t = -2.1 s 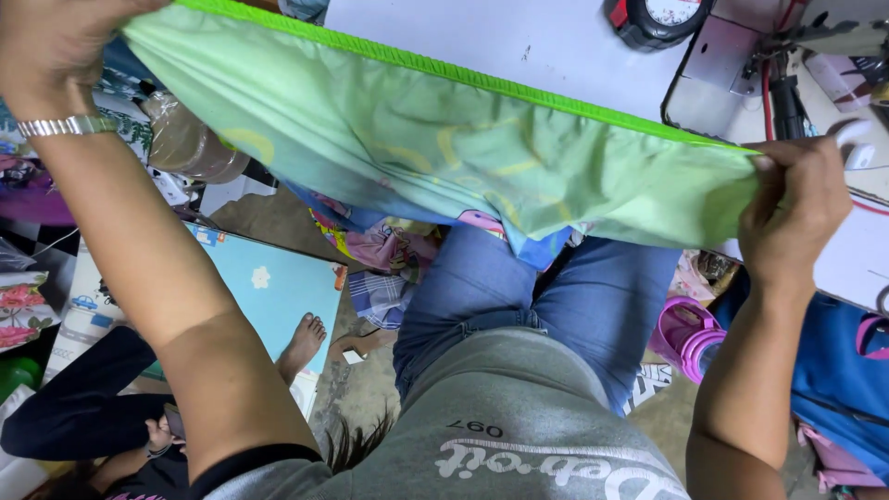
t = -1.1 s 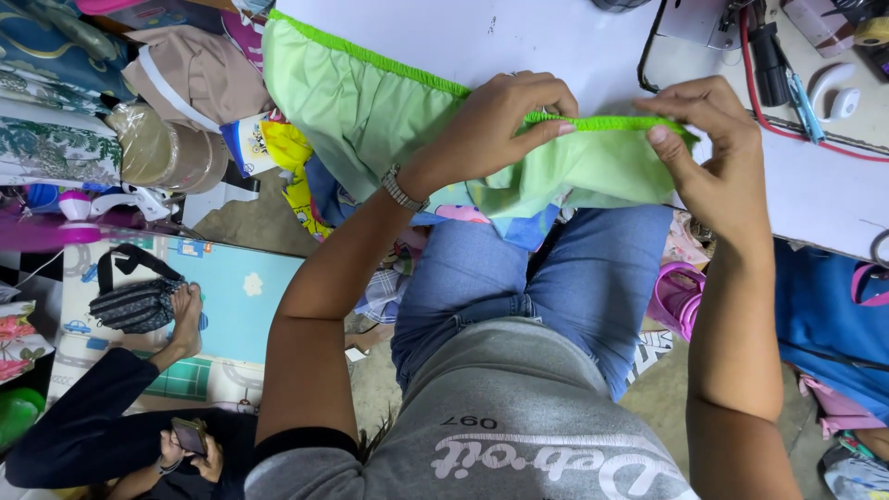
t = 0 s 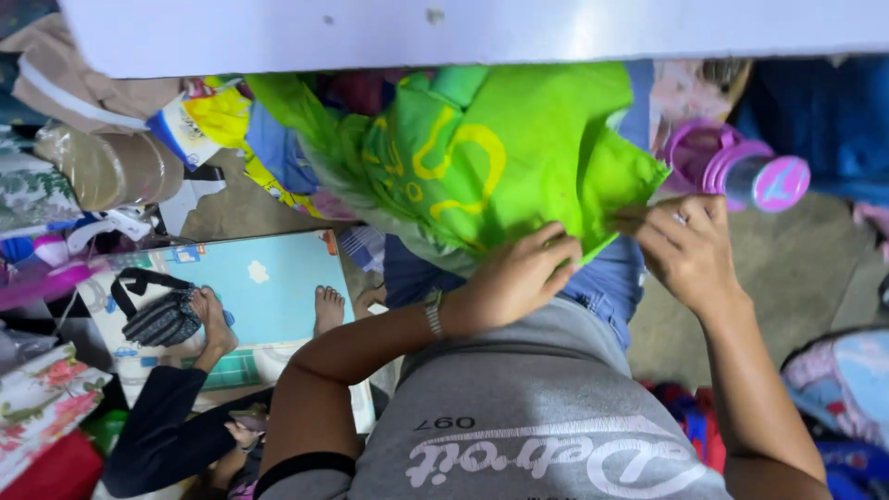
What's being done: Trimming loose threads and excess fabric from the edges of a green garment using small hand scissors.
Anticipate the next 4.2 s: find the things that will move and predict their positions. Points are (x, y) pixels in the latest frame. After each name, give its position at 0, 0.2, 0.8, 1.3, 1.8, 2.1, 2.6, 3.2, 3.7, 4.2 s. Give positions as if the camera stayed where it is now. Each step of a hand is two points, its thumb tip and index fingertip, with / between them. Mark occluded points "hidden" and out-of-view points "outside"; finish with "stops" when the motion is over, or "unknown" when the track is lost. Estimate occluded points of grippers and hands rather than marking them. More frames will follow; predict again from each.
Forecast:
green printed garment with elastic edge: (486, 160) (516, 152) (529, 128) (567, 161) (563, 156) (561, 164) (526, 117) (477, 135) (470, 161) (436, 176)
left hand: (576, 264)/(572, 262) (593, 252)/(599, 246) (649, 174)/(648, 175) (638, 145)/(638, 145) (636, 134)/(635, 132) (628, 136)/(640, 124) (640, 141)/(639, 136) (575, 175)/(573, 173) (569, 248)/(570, 241) (552, 229)/(551, 237)
right hand: (627, 224)/(617, 220) (652, 224)/(648, 246) (661, 221)/(661, 221) (664, 206)/(661, 211) (672, 207)/(673, 205) (670, 209)/(672, 204) (705, 192)/(715, 200) (742, 161)/(730, 172) (691, 127)/(690, 124) (651, 137)/(688, 91)

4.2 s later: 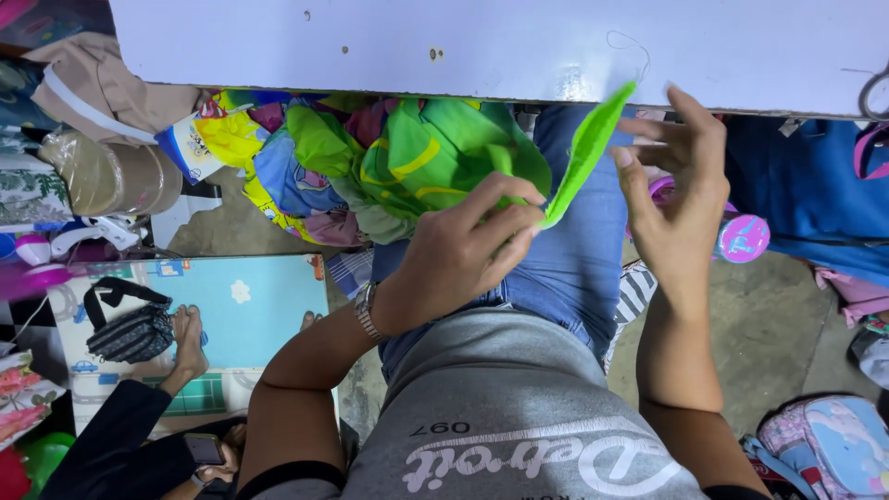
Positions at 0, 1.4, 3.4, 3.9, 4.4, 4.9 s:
green printed garment with elastic edge: (431, 160) (413, 157) (425, 160) (408, 128) (437, 150) (437, 184)
left hand: (531, 221)/(530, 226) (511, 194)/(539, 191) (423, 62)/(402, 68) unknown
right hand: (624, 148)/(657, 110) (537, 200)/(560, 184) (576, 198)/(579, 197) (533, 162)/(524, 159) (539, 161)/(534, 153) (530, 181)/(535, 177)

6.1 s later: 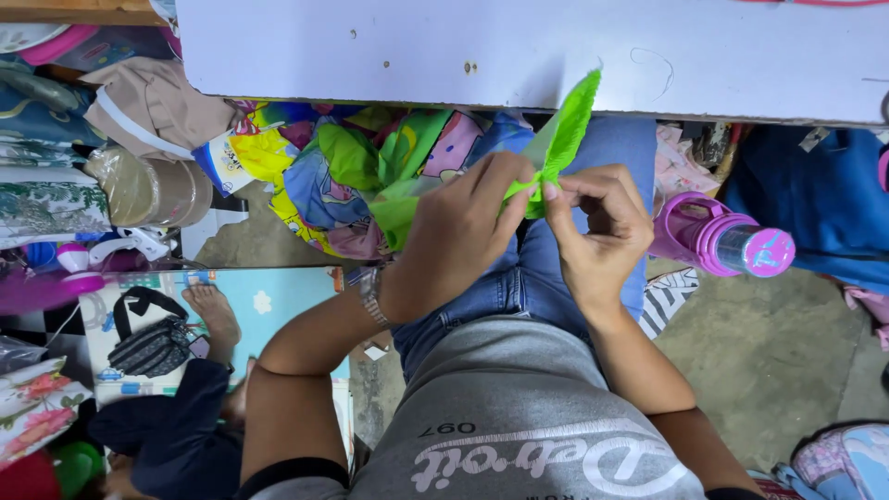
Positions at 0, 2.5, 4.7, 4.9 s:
green printed garment with elastic edge: (410, 174) (386, 185) (52, 368) (266, 315)
left hand: (521, 188)/(521, 184) (482, 23)/outside unknown

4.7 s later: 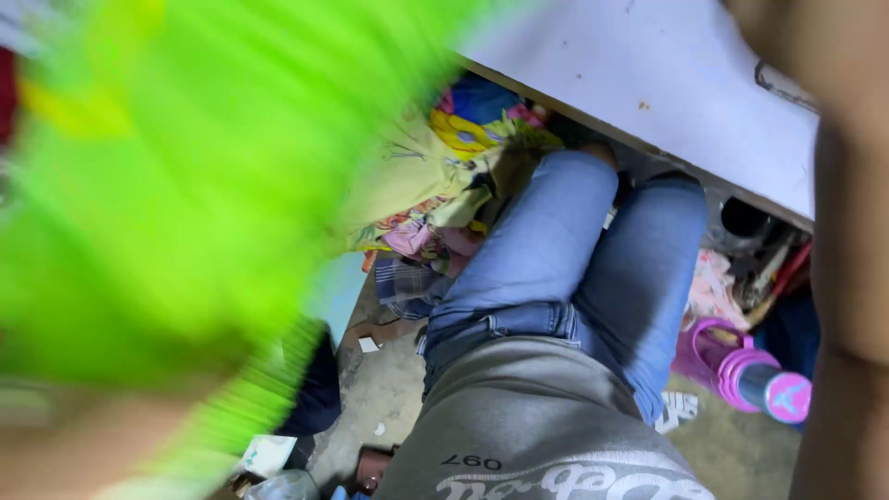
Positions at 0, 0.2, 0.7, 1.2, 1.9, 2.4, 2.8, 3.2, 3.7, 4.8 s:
green printed garment with elastic edge: (208, 181) (419, 218) (531, 249) (537, 218) (531, 205) (523, 190) (550, 173) (538, 212) (531, 198) (547, 201)
right hand: (711, 38)/(725, 20) (645, 187)/(627, 202) (644, 289)/(630, 284) (643, 283)/(638, 280) (633, 263)/(630, 259) (628, 260)/(631, 256) (639, 246)/(642, 244) (637, 218)/(648, 226) (659, 227)/(653, 234) (648, 216)/(652, 211)

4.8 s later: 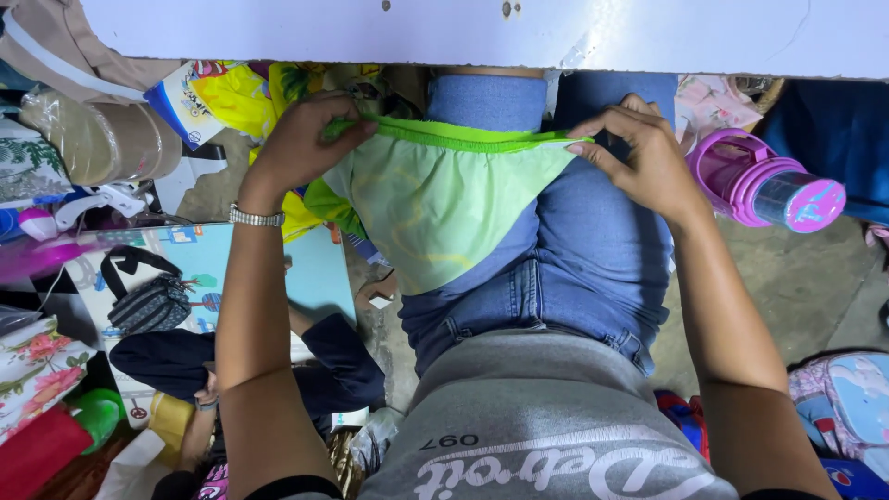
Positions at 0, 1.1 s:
left hand: (372, 123)/(359, 138) (339, 123)/(328, 138)
right hand: (570, 148)/(574, 139) (597, 114)/(593, 107)

